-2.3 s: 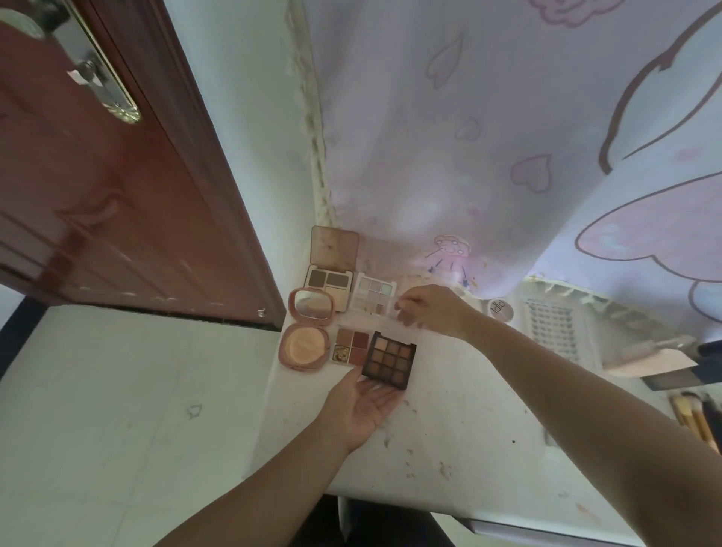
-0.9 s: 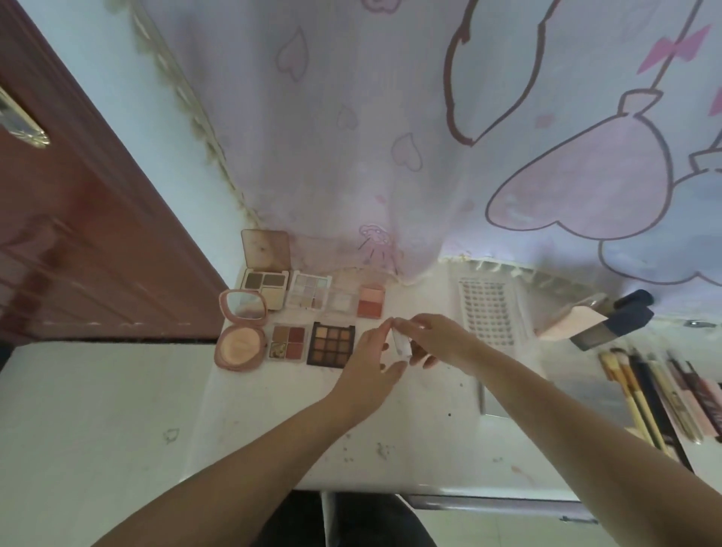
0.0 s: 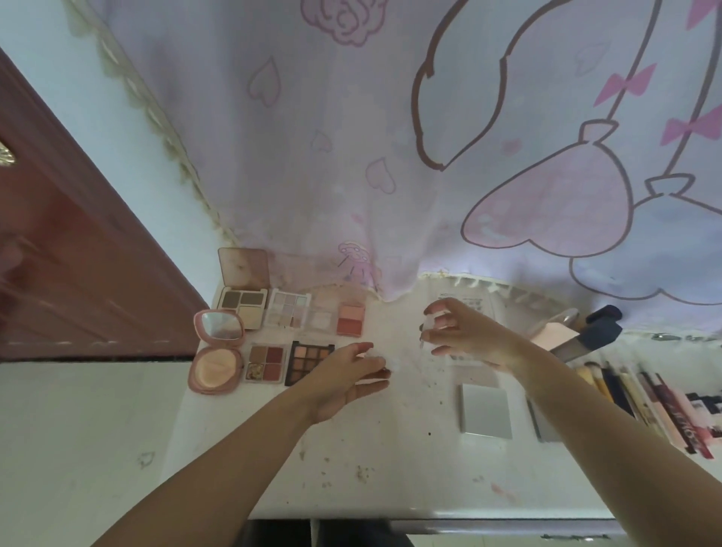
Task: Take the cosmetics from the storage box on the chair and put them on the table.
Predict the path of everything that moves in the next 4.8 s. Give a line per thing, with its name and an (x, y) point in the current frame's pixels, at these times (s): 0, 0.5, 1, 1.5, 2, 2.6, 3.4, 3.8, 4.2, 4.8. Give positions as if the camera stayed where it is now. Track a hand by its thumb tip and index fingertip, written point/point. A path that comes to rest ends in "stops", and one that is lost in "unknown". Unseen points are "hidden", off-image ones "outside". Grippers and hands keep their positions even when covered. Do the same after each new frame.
round three-shade concealer pot: (378, 362) (393, 312) (385, 313) (378, 314) stops
round lettered concealer lid: (429, 330) (415, 315) (406, 312) stops
square silver mirrored compact: (486, 411) (486, 411) (486, 411) (467, 410) (362, 394) (238, 406) (213, 399) (189, 398) (181, 384) (175, 405)
left hand: (384, 358)/(381, 349) (395, 319)/(389, 298) (404, 337)/(397, 308) (457, 425)/(470, 390) (356, 375)/(385, 390) (222, 391)/(270, 388) (192, 383)/(254, 384) (170, 382)/(234, 372) (141, 359)/(220, 353) (164, 360)/(227, 359)
right hand: (417, 336)/(419, 315) (407, 322)/(415, 297) (450, 328)/(448, 313) (469, 411)/(470, 387) (350, 428)/(352, 387) (205, 432)/(219, 398) (193, 418)/(218, 389) (165, 441)/(183, 396) (157, 397)/(187, 370) (130, 431)/(134, 397)

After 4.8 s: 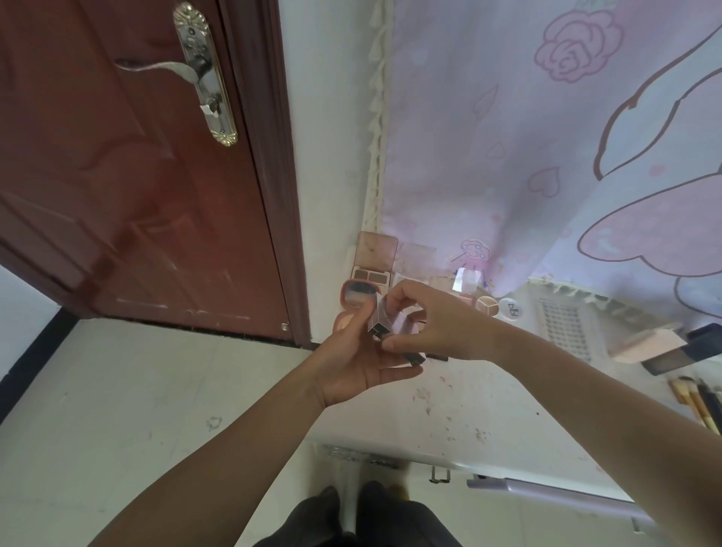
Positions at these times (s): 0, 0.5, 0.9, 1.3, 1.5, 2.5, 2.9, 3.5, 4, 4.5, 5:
square silver mirrored compact: (393, 330) (397, 335) (402, 320) (394, 326) (397, 334) (383, 358) (354, 380) (362, 352) (347, 379) stops
clear false eyelash box: (565, 330) (565, 330) (565, 330) (565, 330) (565, 330) (565, 330) (565, 330) (565, 330) (565, 329) (579, 341) (565, 379)
left hand: (380, 298)/(412, 309) (389, 300)/(413, 309) (419, 342)/(400, 292) (377, 291)/(407, 305) (389, 303)/(409, 311) (371, 338)/(395, 348) (328, 367)/(344, 377) (366, 344)/(372, 329) (556, 343)/(551, 325) (603, 337)/(549, 320) (591, 388)/(551, 358)
right hand: (376, 339)/(386, 313) (367, 332)/(377, 305) (390, 292)/(388, 311) (378, 339)/(386, 308) (372, 325)/(383, 306) (407, 302)/(404, 308) (367, 328)/(360, 329) (436, 330)/(427, 324) (600, 334)/(590, 321) (605, 333)/(589, 328) (573, 370)/(539, 347)

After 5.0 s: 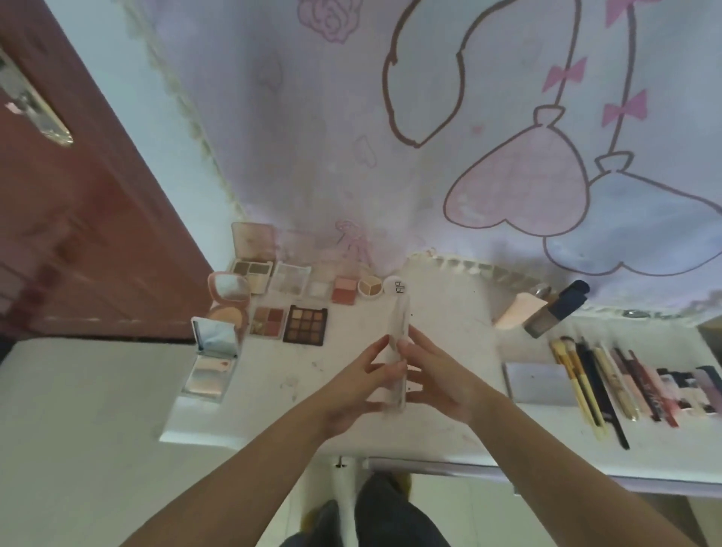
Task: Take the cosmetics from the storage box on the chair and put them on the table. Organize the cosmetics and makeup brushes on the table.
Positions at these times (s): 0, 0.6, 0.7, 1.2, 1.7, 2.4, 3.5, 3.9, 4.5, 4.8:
clear false eyelash box: (399, 352) (354, 406) (343, 410) (333, 401) (338, 393) stops
gray rectangular powder compact: (540, 383) (540, 383) (540, 383) (540, 383) (540, 383) (496, 363) (366, 329) (361, 332) stops
peach cosmetic tube: (519, 310) (519, 310) (519, 310) (519, 310) (519, 310) (519, 310) (519, 310) (519, 310) (507, 312) (493, 330)
left hand: (409, 358)/(397, 332) (248, 400)/(267, 392) (239, 412)/(254, 406) (231, 401)/(227, 385) (394, 384)/(399, 367) (501, 355)/(493, 344) (343, 333)/(349, 329) (338, 324)/(341, 322) (507, 317)/(517, 328) (497, 322)/(513, 321)
right hand: (393, 342)/(389, 322) (384, 398)/(369, 392) (373, 402)/(361, 400) (358, 392)/(368, 375) (498, 375)/(490, 368) (491, 367)/(486, 347) (368, 283)/(361, 287) (357, 289)/(353, 289) (518, 302)/(514, 301) (508, 338)/(499, 331)

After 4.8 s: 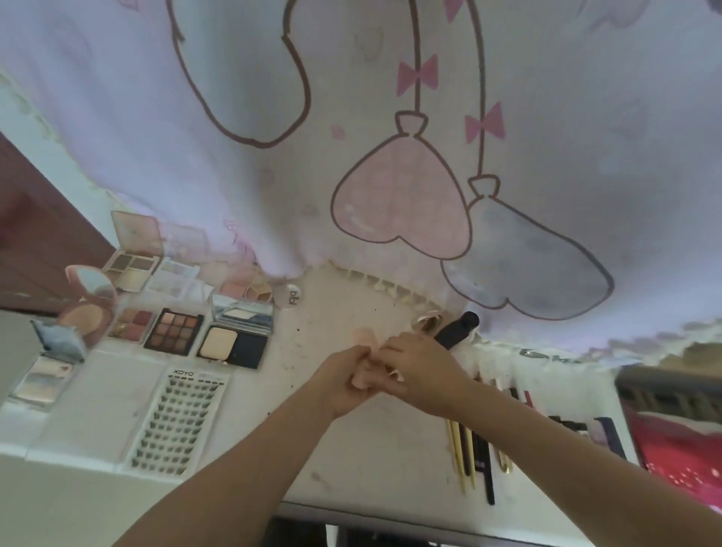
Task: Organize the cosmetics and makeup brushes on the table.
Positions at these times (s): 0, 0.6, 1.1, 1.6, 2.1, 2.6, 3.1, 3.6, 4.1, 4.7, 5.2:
peach cosmetic tube: (364, 359) (316, 371) (302, 351) (324, 302) (315, 305) stops
small peach tube cap: hidden (338, 354) (358, 335) (347, 301) stops
small white cosmetic bottle: hidden hidden hidden hidden (408, 328) (374, 309) (330, 336) (317, 364) (315, 362) (276, 359) (287, 338)
shiny rose-gold bottle cap: (428, 323) (428, 323) (428, 323) (428, 323) (418, 320) (386, 299) (347, 329) (341, 353) (338, 359) (326, 321) (317, 343)
left hand: (373, 350)/(388, 351) (324, 367)/(325, 367) (301, 346)/(308, 343) (316, 296)/(314, 289) (382, 321)/(387, 293) (389, 316)/(379, 303) (341, 339)/(334, 314) (331, 369)/(336, 359) (325, 368)/(328, 347) (285, 359)/(290, 349) (289, 348)/(278, 331)
right hand: (367, 372)/(370, 361) (332, 341)/(322, 338) (355, 330)/(356, 320) (352, 295)/(356, 295) (414, 305)/(409, 295) (378, 272)/(396, 292) (350, 303)/(355, 329) (337, 345)/(326, 335) (332, 343)/(342, 360) (330, 317)/(321, 306) (326, 334)/(327, 331)

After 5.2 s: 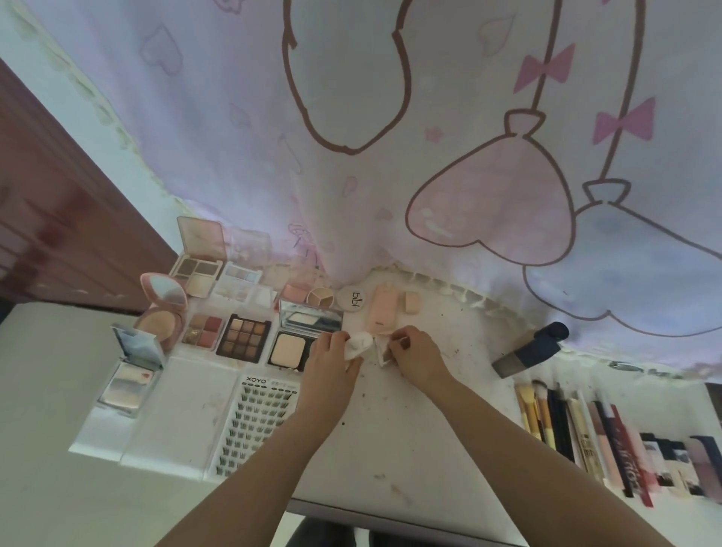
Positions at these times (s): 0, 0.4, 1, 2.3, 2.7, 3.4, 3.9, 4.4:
dark faceted foundation bottle: (512, 363) (512, 363) (498, 369) (315, 404) stops
black hexagonal bottle cap: (539, 348) (534, 349) (526, 351) (373, 401) (339, 386) stops
beige foundation bottle: hidden hidden hidden (530, 351) (530, 351) (530, 350) (501, 348) (445, 376)
black cap with applicator wand: (554, 332) (554, 332) (554, 332) (554, 332) (554, 332) (548, 332) (519, 325) (490, 356)
left hand: (359, 357)/(347, 339) (425, 362)/(421, 333) (508, 373)/(504, 366) (329, 412)/(319, 394) (321, 408)/(309, 390) (521, 364)/(512, 328) (506, 361)/(489, 344) (456, 390)/(437, 357)
right hand: (393, 340)/(392, 337) (491, 322)/(482, 323) (508, 356)/(506, 337) (369, 402)/(379, 388) (340, 393)/(347, 375) (539, 326)/(542, 319) (502, 312)/(516, 329) (469, 362)/(465, 351)

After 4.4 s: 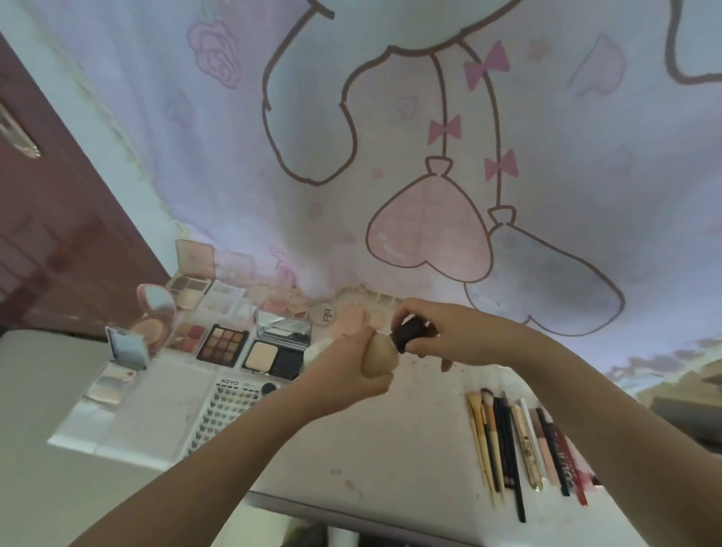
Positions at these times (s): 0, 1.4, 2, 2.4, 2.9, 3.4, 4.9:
beige foundation bottle: (379, 354) (371, 348) (371, 338) (386, 330) (397, 316) stops
black cap with applicator wand: (410, 333) (449, 308) (465, 318) (434, 346) (420, 324) stops
slim wooden-handled makeup brush: (477, 442) (477, 442) (477, 442) (477, 442) (477, 442) (477, 442) (322, 431)
wide flat gold makeup brush: (484, 442) (484, 442) (484, 442) (484, 442) (484, 442) (484, 442) (349, 432)
left hand: (393, 372)/(380, 347) (386, 367)/(378, 338) (387, 350)/(376, 330) (395, 337)/(384, 323) (406, 319)/(390, 308) (398, 342)/(380, 323) (327, 416)/(319, 423)
right hand: (398, 342)/(393, 333) (443, 305)/(435, 304) (465, 320)/(461, 313) (430, 356)/(428, 343) (417, 331)/(419, 324) (460, 353)/(453, 341) (343, 419)/(354, 430)

